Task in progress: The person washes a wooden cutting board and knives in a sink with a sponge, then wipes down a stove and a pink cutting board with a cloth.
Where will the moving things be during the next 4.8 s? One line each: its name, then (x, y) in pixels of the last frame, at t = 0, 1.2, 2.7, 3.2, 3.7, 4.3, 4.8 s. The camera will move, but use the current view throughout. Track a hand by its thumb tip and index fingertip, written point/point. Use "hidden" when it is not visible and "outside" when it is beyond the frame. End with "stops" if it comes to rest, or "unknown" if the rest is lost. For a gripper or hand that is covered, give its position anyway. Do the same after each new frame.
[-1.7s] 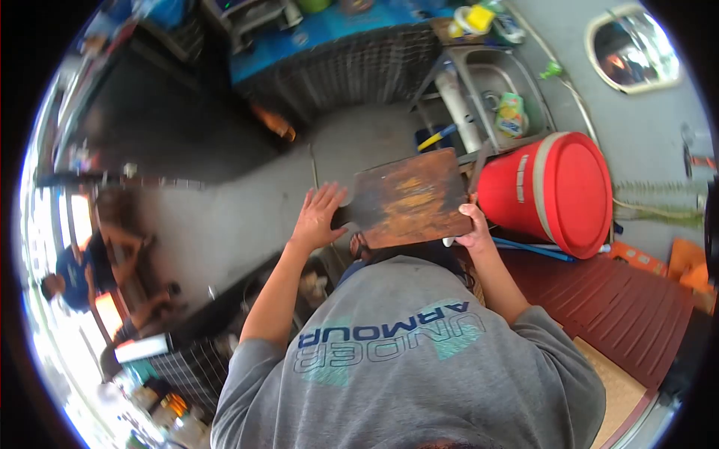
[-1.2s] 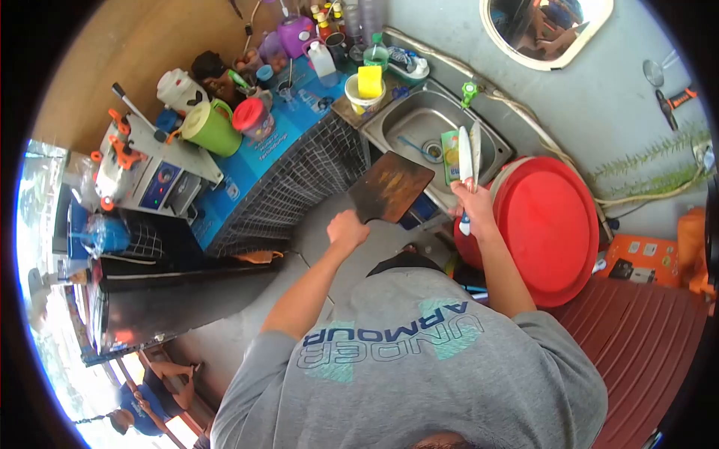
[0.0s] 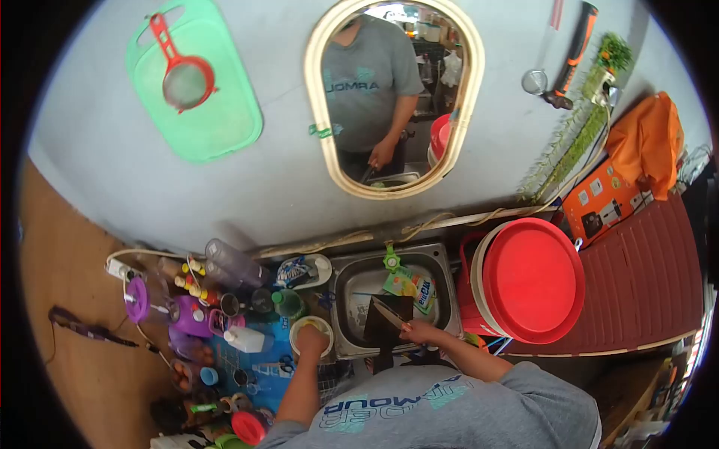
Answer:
pair of kitchen knives: (393, 318) (399, 312) (387, 304) (394, 303) (395, 300) stops
yellow sponge: hidden (307, 335) (357, 285) (363, 282) (366, 279) (362, 279) (352, 288)
left hand: (323, 332)/(315, 331) (305, 342)/(300, 333) (363, 290)/(364, 290) (369, 285)/(370, 286) (365, 281)/(366, 279) (359, 281)/(356, 279) (345, 287)/(342, 287)
right hand: (399, 333)/(406, 334) (401, 323)/(404, 324) (384, 315)/(383, 317) (393, 315)/(395, 316) (397, 314)/(401, 316) (401, 310)/(403, 309) (407, 306)/(410, 300)

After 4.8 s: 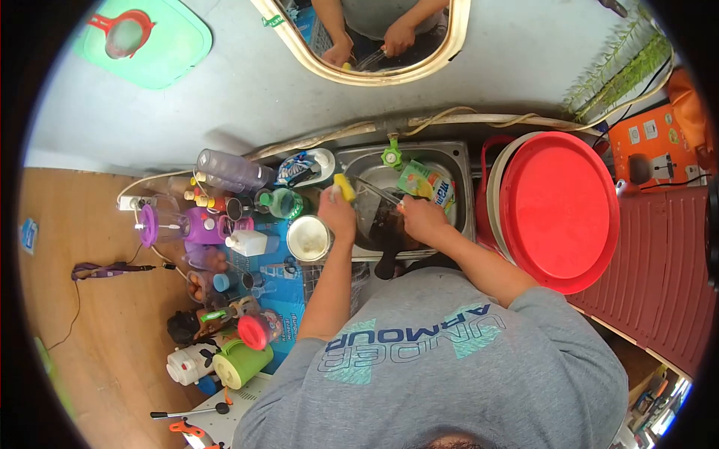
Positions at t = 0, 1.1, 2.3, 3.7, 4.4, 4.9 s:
pair of kitchen knives: (390, 198) (387, 205) (402, 200) (390, 199) (375, 196) (370, 194)
yellow sponge: (344, 186) (360, 184) (324, 174) (353, 154) (353, 174) (325, 158)
left hand: (338, 185)/(335, 185) (370, 179)/(373, 176) (328, 166)/(338, 173) (361, 149)/(366, 154) (349, 163)/(363, 166) (330, 147)/(340, 150)
right hand: (406, 211)/(410, 205) (385, 227)/(390, 229) (404, 231)/(412, 232) (398, 231)/(403, 230) (375, 224)/(383, 224) (376, 224)/(382, 224)

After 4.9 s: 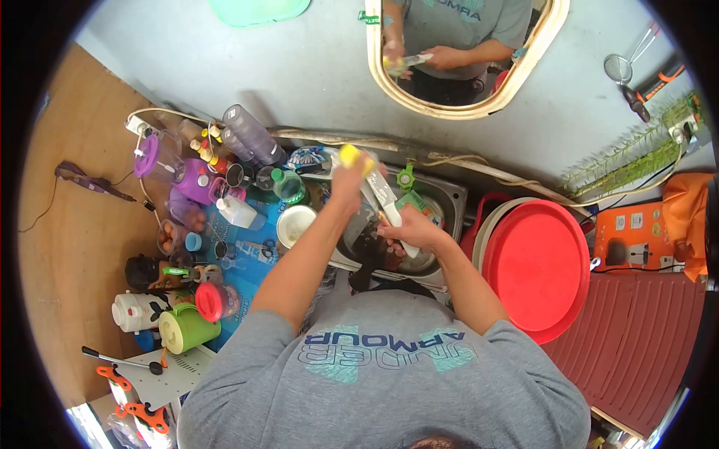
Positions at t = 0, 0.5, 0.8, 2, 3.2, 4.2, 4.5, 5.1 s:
wooden cutting board: (374, 249) (374, 249) (374, 249) (374, 249) (374, 249) (410, 247) (407, 239) (409, 245)
pair of kitchen knives: (384, 202) (391, 200) (387, 181) (366, 159) (387, 250) (428, 290) (434, 291) (433, 285)
yellow sponge: (354, 157) (337, 135) (382, 183) (354, 193) (344, 205) (403, 231) (417, 264) (412, 270)
left hand: (363, 149)/(370, 155) (348, 126)/(357, 136) (394, 176)/(396, 187) (351, 203)/(352, 191) (340, 209)/(338, 203) (409, 234)/(401, 235) (414, 258)/(406, 258) (413, 273)/(405, 272)
right hand: (380, 231)/(386, 233) (390, 233)/(395, 234) (379, 220)/(381, 223) (352, 170)/(347, 173) (374, 274)/(395, 264) (403, 293)/(412, 295) (411, 292)/(419, 294) (407, 285)/(413, 284)

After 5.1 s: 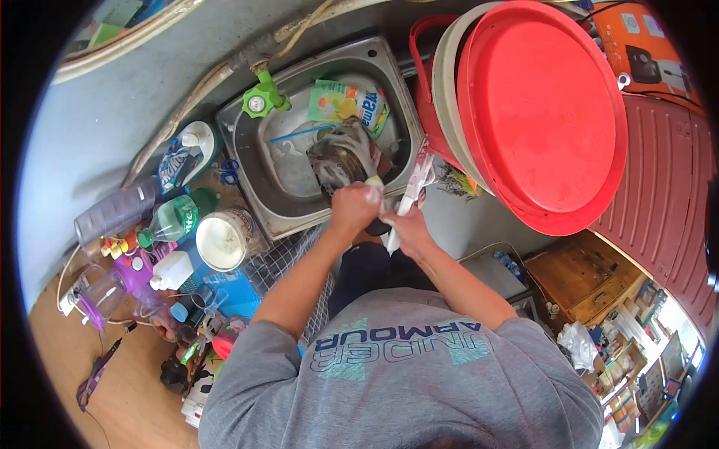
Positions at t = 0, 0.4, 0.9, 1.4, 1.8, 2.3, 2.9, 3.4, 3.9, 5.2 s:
wooden cutting board: (346, 162) (343, 164) (341, 170) (337, 169) (337, 169) (328, 179) (285, 186) (302, 175) (319, 163) (316, 173)
pair of kitchen knives: (412, 191) (418, 191) (407, 195) (345, 191) (341, 185) (341, 193) (350, 215) (313, 219) (328, 202) (333, 200)
yellow sponge: (374, 186) (380, 156) (367, 217) (231, 233) (206, 247) (282, 214) (299, 177) (289, 153) (309, 162) (265, 202)
left hand: (377, 191)/(368, 193) (377, 160)/(372, 162) (366, 217)/(358, 223) (225, 237)/(224, 238) (210, 252)/(200, 245) (280, 220)/(271, 212) (294, 183)/(282, 175) (294, 146)/(294, 151) (315, 155)/(312, 162) (266, 203)/(256, 209)
right hand: (378, 213)/(386, 204) (384, 214)/(396, 205) (378, 213)/(381, 211) (350, 227)/(366, 202) (348, 220)/(361, 191) (348, 227)/(366, 193) (329, 200)/(331, 211) (350, 188)/(335, 201) (363, 168)/(358, 187) (338, 163)/(334, 176)

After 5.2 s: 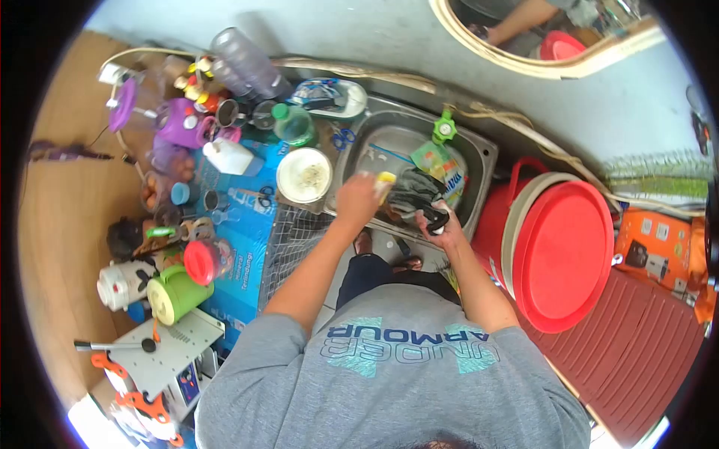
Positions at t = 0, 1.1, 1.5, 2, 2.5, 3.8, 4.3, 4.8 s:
wooden cutting board: (415, 194) (431, 176) stops
pair of kitchen knives: (410, 219) (429, 202) (437, 191) (432, 164) (437, 181) stops
left hand: (388, 183)/(372, 180) (459, 125)/(444, 126) (452, 118)/(453, 129) (422, 136)/(421, 142) (440, 161)/(436, 162) (436, 151)/(431, 157) (437, 150)/(433, 154) (431, 154)/(426, 154)
right hand: (434, 200)/(422, 205) (435, 220)/(438, 212) (437, 210)/(442, 203) (424, 160)/(421, 164) (427, 182)/(426, 190) (427, 188)/(428, 197) stops

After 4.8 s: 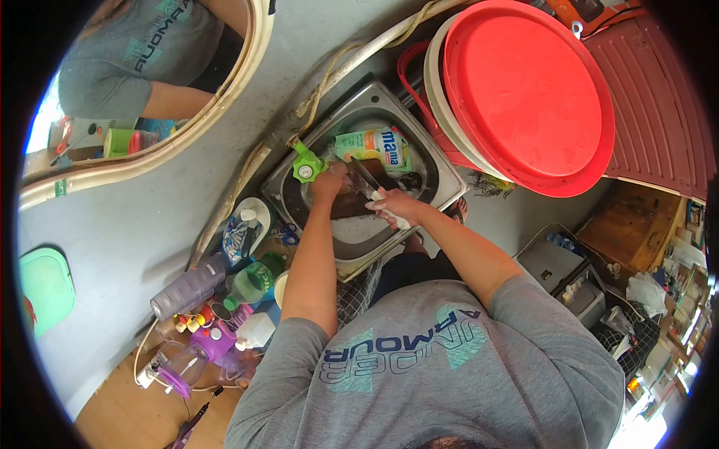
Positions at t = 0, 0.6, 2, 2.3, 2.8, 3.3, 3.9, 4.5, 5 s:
pair of kitchen knives: (371, 189) (370, 188) (352, 183) (353, 182) (355, 173) (356, 171) (354, 175) (354, 173) (359, 173)
right hand: (367, 203)/(380, 206) (366, 199)/(378, 203) (365, 202)/(367, 185) (368, 200)/(369, 184) (374, 190)/(374, 181) (374, 186)/(375, 180) (372, 190)/(372, 182) (370, 185)/(372, 180) (379, 186)/(379, 179)

